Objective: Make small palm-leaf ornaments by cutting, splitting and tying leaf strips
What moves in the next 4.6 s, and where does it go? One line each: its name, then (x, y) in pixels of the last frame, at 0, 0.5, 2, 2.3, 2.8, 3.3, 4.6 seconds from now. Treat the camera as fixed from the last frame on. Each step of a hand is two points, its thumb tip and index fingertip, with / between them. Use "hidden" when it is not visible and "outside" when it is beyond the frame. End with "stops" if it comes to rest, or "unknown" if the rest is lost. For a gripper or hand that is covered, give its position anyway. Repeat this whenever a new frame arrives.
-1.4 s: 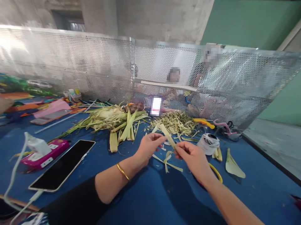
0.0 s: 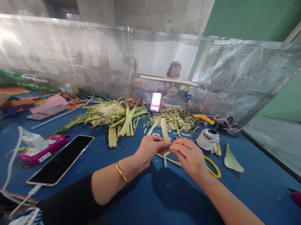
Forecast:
pale green leaf strip: (165, 133) (171, 132) (168, 133) (169, 133) (172, 131) (176, 133) (171, 133)
left hand: (172, 143)/(168, 145) (173, 144)/(172, 146) (171, 145)/(170, 148) (172, 145)/(170, 147) (175, 143)/(173, 147) (177, 144)/(174, 149) (173, 143)/(170, 149)
right hand: (172, 149)/(169, 150) (173, 146)/(173, 149) (174, 148)/(169, 148) (174, 147)/(171, 149) (175, 145)/(175, 148) (174, 145)/(177, 142) (175, 146)/(171, 146)

